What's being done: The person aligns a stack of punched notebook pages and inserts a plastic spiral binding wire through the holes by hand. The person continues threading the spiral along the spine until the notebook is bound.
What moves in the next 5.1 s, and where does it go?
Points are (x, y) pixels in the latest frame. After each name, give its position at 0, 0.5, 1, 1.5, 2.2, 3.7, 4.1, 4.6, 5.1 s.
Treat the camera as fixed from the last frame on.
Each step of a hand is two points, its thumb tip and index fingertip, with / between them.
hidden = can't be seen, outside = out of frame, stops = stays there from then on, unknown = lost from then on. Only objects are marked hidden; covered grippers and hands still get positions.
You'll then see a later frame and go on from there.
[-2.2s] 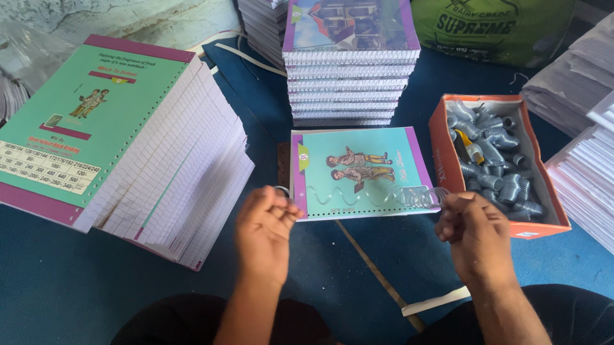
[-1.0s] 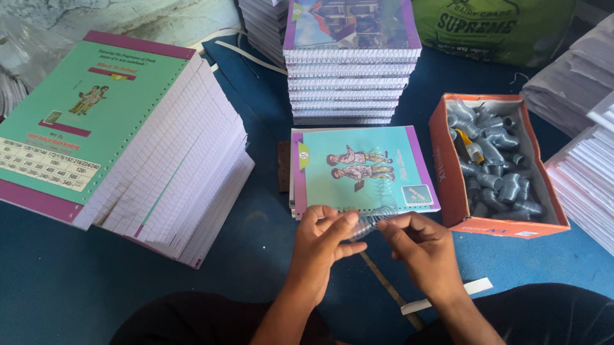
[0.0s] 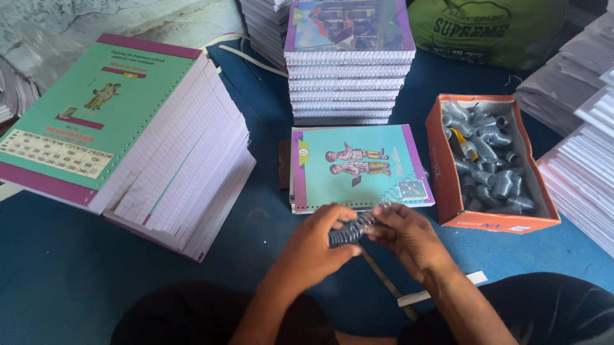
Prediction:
clear plastic spiral coil: (366, 220) (359, 236) (299, 221) (267, 230) (277, 224) (283, 217) stops
teal and purple punched notebook: (361, 167) (364, 171) (359, 178) (342, 175) stops
left hand: (358, 250)/(352, 218) (389, 213)/(365, 180) (307, 230)/(311, 198) (278, 242)/(272, 226) (285, 231)/(281, 223) (289, 227)/(283, 220) (289, 226)/(284, 218) (290, 223)/(283, 220) (294, 226)/(287, 212)
right hand: (379, 208)/(376, 209) (360, 226)/(356, 210) (328, 256)/(325, 239) (309, 272)/(312, 258) (300, 225)/(295, 229) (301, 217)/(294, 229) (301, 217)/(293, 227) (302, 214)/(295, 229) (303, 210)/(292, 231)

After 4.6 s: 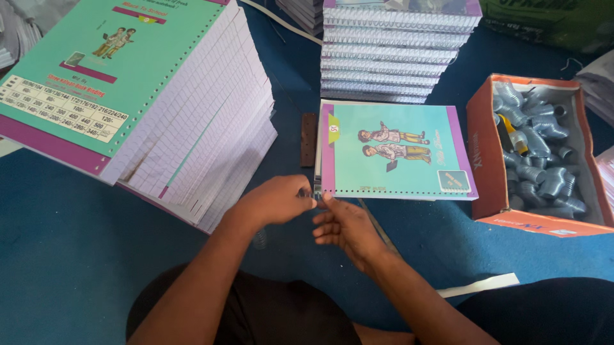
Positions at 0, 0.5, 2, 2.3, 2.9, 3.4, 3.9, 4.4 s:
clear plastic spiral coil: (305, 196) (308, 195) (284, 221) (285, 221) (283, 219) (293, 203) stops
left hand: (314, 204)/(305, 200) (319, 207)/(310, 191) (324, 184)/(323, 200) (325, 183)/(325, 199) (327, 199)/(320, 205) (317, 179)/(312, 184) (312, 198)/(313, 181) (318, 199)/(314, 194)
right hand: (328, 195)/(317, 210) (329, 191)/(314, 213) (326, 192)/(319, 212) (330, 189)/(319, 213) (330, 187)/(322, 213) (318, 202)/(314, 194) (323, 194)/(327, 205) (322, 198)/(324, 206)

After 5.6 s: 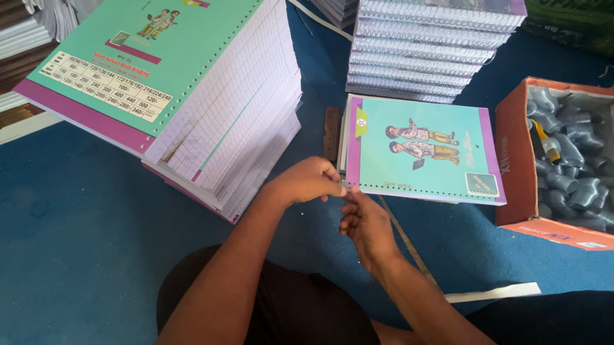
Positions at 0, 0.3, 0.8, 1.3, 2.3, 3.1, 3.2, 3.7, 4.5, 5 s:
clear plastic spiral coil: (317, 196) (316, 195) (315, 195) (303, 197) (311, 195) (308, 202) (308, 201) (333, 185) (334, 184) (308, 201)
left hand: (344, 192)/(336, 185) (341, 192)/(334, 188) (345, 186)/(335, 191) (350, 188)/(337, 176) (338, 200)/(337, 178) (341, 192)/(333, 197) (340, 188)/(335, 194) (341, 201)/(336, 179) stops
right hand: (357, 188)/(342, 199) (356, 189)/(339, 197) (355, 185)/(337, 200) (356, 184)/(343, 188) (355, 179)/(345, 187) (359, 186)/(345, 187) (366, 192)/(349, 189) (364, 186)/(347, 193) (366, 179)/(341, 191) (368, 183)/(346, 188)

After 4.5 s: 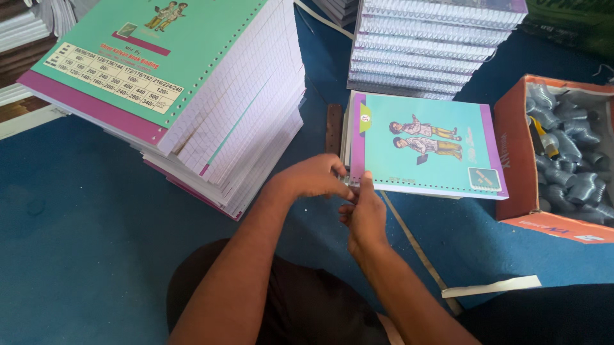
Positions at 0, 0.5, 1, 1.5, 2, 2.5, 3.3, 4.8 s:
clear plastic spiral coil: (338, 180) (312, 197) (307, 195) (327, 192) (336, 177) (336, 177) (328, 188) (322, 193)
left hand: (350, 194)/(341, 178) (344, 196)/(341, 178) (341, 191)/(341, 174) (348, 173)/(341, 191) (342, 192)/(344, 170) (340, 191)/(344, 170) (348, 189)/(339, 193) (351, 178)/(337, 190)
right hand: (369, 176)/(345, 187) (371, 179)/(349, 184) (366, 178)/(348, 183) (370, 176)/(349, 181) (358, 173)/(355, 182) (356, 174)/(351, 188) (376, 182)/(353, 184) (363, 182)/(362, 179)

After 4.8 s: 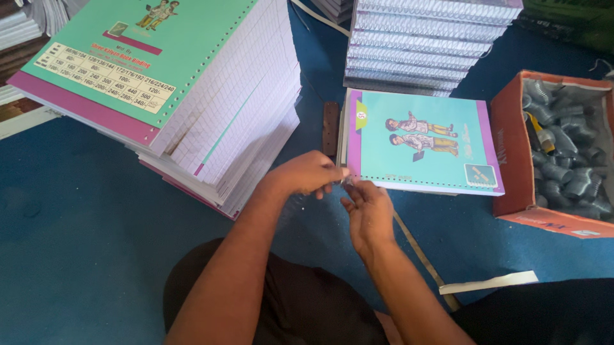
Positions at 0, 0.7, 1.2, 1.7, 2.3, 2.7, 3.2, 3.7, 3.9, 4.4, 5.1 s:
clear plastic spiral coil: (319, 190) (313, 189) (308, 194) stops
left hand: (348, 173)/(334, 186) (351, 179)/(336, 173) (348, 184)/(339, 188) (349, 181)/(338, 186) (349, 184)/(343, 183) (350, 182)/(343, 183) (349, 183)/(343, 183) (348, 188)/(337, 182) (347, 188)/(338, 181) (339, 194)/(335, 173) (347, 192)/(341, 182)
right hand: (359, 177)/(359, 174) (358, 175)/(353, 177) (368, 184)/(356, 180) (375, 182)/(364, 187) (366, 186)/(371, 178) (362, 186)/(363, 181) (369, 187)/(371, 181) (370, 183)/(366, 184) (374, 182)/(357, 183) (375, 180)/(355, 179) (374, 174)/(353, 181)

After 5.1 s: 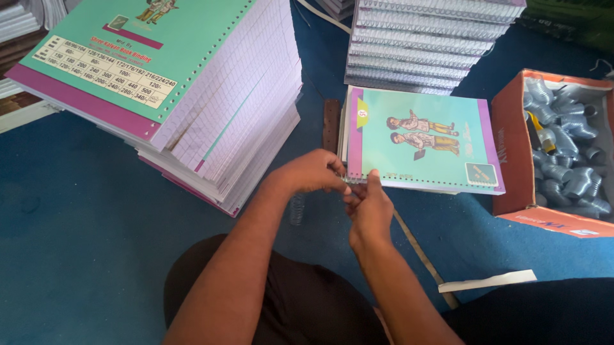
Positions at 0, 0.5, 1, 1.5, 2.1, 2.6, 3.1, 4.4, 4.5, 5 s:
clear plastic spiral coil: (305, 193) (328, 183) (328, 184) (324, 187) (326, 185) (324, 186) (310, 193) (309, 192) (310, 193) (329, 182)
left hand: (349, 191)/(343, 181) (351, 168)/(337, 181) (352, 168)/(340, 185) (348, 180)/(335, 187) (351, 178)/(334, 191) (343, 189)/(335, 180) (346, 197)/(339, 178) (353, 170)/(340, 183) (350, 191)/(338, 177) (344, 194)/(343, 173)
right hand: (376, 174)/(355, 181) (361, 177)/(362, 171) (360, 178)/(361, 175) (364, 178)/(358, 175) (380, 176)/(362, 179) (380, 171)/(360, 188) (376, 168)/(362, 180) (368, 175)/(361, 175) (369, 174)/(360, 179) (385, 170)/(361, 185)

